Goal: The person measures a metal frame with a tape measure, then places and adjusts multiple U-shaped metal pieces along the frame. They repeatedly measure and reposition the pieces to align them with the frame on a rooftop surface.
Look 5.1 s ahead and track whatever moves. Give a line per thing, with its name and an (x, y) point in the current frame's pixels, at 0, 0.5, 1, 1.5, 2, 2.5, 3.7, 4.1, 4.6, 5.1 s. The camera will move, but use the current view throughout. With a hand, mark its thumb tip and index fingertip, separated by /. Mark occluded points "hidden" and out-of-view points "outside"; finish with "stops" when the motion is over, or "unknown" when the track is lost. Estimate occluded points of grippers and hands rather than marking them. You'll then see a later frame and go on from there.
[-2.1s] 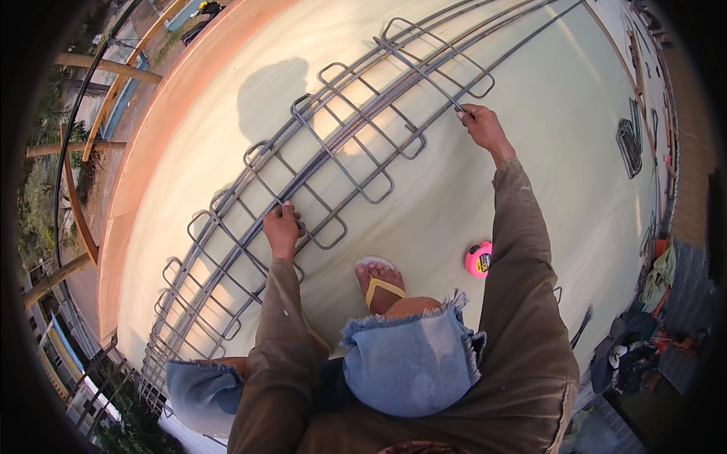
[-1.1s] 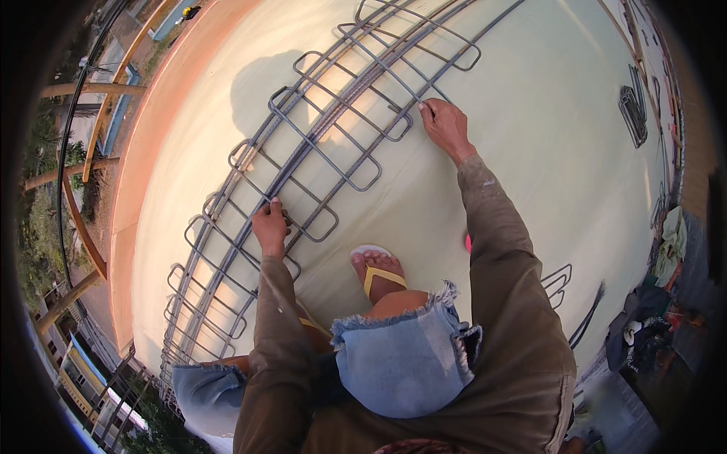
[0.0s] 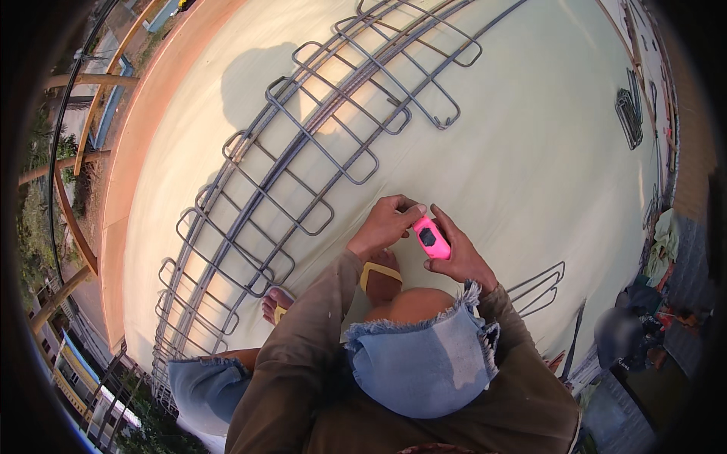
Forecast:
pink tape measure: (432, 238) (473, 245) (494, 195) (477, 163) (471, 149) (492, 192) (421, 196) (391, 187) (389, 199) (501, 134)
left hand: (422, 204)/(417, 209) (374, 168)/(368, 171) (345, 152)/(347, 154) (336, 152)/(341, 154) (332, 125)/(338, 131) (220, 88)/(240, 88) (268, 93)/(267, 109) (282, 152)/(282, 158) (310, 143)/(307, 149) (401, 121)/(398, 131)
right hand: (430, 262)/(441, 205) (474, 268)/(467, 220) (499, 206)/(483, 174) (487, 175)/(470, 147) (474, 176)/(482, 127) (493, 224)/(522, 160) (428, 214)/(405, 186) (387, 192)/(369, 177) (390, 214)/(367, 175) (494, 153)/(502, 105)

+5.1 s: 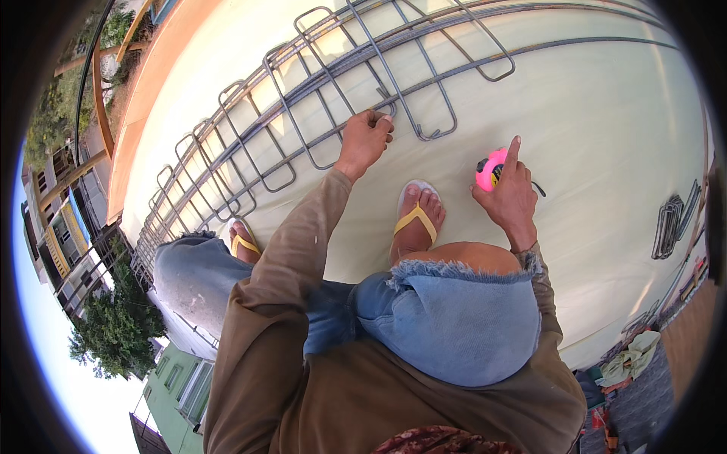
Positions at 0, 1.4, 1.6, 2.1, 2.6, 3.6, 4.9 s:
pink tape measure: (493, 171) (507, 177) stops
bent steel rebar stirrup with hooked ends: (407, 66) (395, 66) (398, 61) (389, 52) (379, 59) stops
left hand: (386, 116)/(385, 122) (346, 118)/(348, 131) (360, 117)/(365, 133) (389, 98)/(393, 112) (389, 107)/(390, 119) (317, 9)/(314, 8) (319, 7)/(314, 4)
right hand: (476, 187)/(515, 140) (455, 124)/(470, 121) (454, 125)/(469, 122) (458, 87)/(467, 85) (455, 87)/(466, 84) (430, 124)/(437, 124) (516, 62)/(507, 55)

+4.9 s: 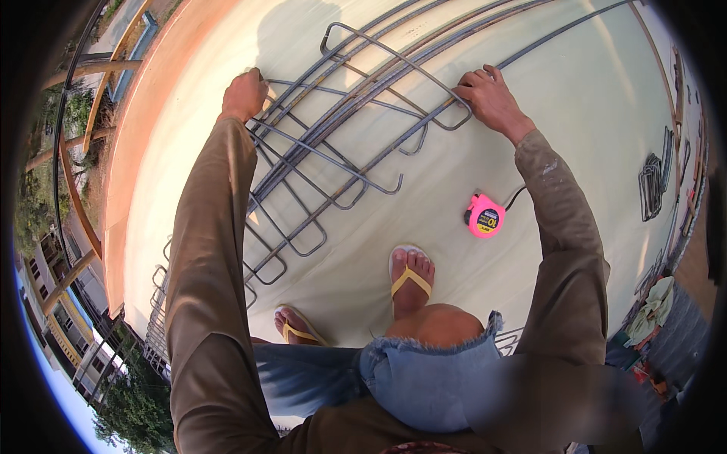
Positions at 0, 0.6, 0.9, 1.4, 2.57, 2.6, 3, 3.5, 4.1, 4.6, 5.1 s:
bent steel rebar stirrup with hooked ends: (335, 131) (331, 129) (331, 135) (327, 132) (298, 137) (298, 137) (299, 139) (285, 133) (293, 148) (293, 133) (290, 137)
left hand: (263, 85)/(257, 83) (254, 83)/(247, 86) (248, 96)/(241, 99) (247, 98)/(241, 99) (216, 136)/(213, 137) (215, 138)/(213, 140) (213, 136)/(211, 140) (206, 110)/(207, 124) (204, 149)/(210, 159) (204, 130)/(205, 140) (197, 138)/(202, 148)
right hand: (470, 95)/(458, 91) (475, 108)/(472, 103) (476, 105)/(470, 98) (398, 171)/(390, 180) (440, 45)/(436, 31) (442, 41)/(434, 24) (443, 57)/(426, 41) (448, 50)/(431, 44) (441, 53)/(426, 47) (453, 51)/(437, 48) (452, 56)/(439, 54)

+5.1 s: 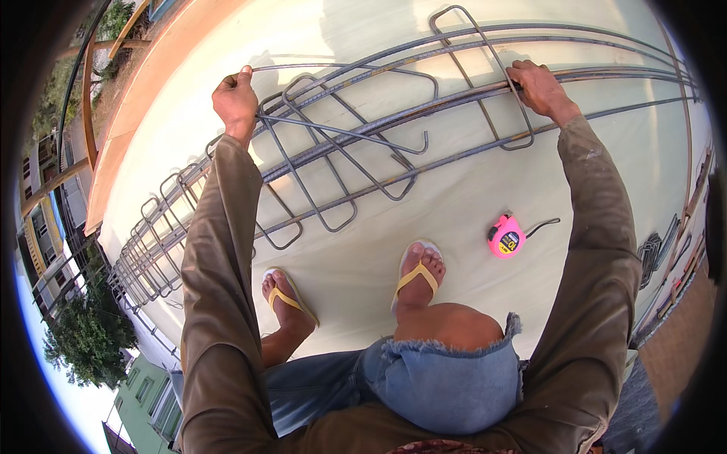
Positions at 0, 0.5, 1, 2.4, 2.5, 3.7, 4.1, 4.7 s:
bent steel rebar stirrup with hooked ends: (344, 100) (342, 101) (342, 105) (354, 102) (356, 102) (334, 140) (323, 132) (348, 115)
left hand: (248, 67)/(248, 80) (244, 76)/(248, 88) (248, 81)/(255, 94) (276, 70)/(277, 83) (276, 72)/(276, 82) (251, 165)/(258, 176) (297, 109)/(277, 111) (345, 52)/(332, 57)
right hand: (526, 85)/(515, 78) (463, 46)/(463, 32) (360, 64)/(374, 72) (458, 79)/(467, 93) (461, 79)/(469, 93) (423, 112)/(425, 123) (410, 111)/(408, 110) (409, 121)/(406, 122)

